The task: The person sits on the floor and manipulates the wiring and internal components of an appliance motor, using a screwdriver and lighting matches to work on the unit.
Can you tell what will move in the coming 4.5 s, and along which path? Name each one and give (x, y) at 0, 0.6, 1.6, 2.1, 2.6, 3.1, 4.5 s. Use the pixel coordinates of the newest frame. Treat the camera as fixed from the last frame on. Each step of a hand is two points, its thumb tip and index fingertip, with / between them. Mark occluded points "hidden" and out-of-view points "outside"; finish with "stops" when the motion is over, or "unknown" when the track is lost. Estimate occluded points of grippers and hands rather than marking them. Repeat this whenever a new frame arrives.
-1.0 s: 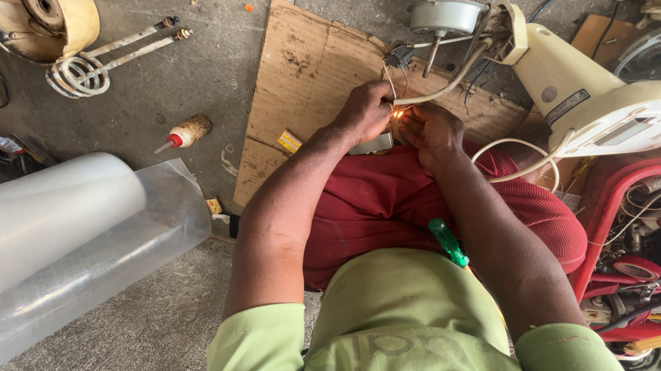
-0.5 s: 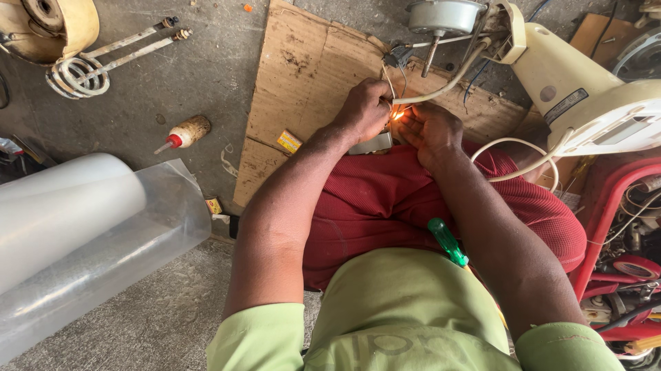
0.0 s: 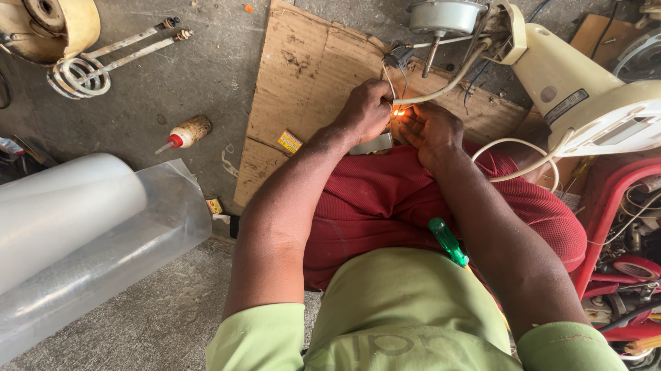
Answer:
left hand: (388, 105)/(390, 103) (406, 110)/(395, 96) (409, 105)/(394, 87) (413, 93)/(403, 96) stops

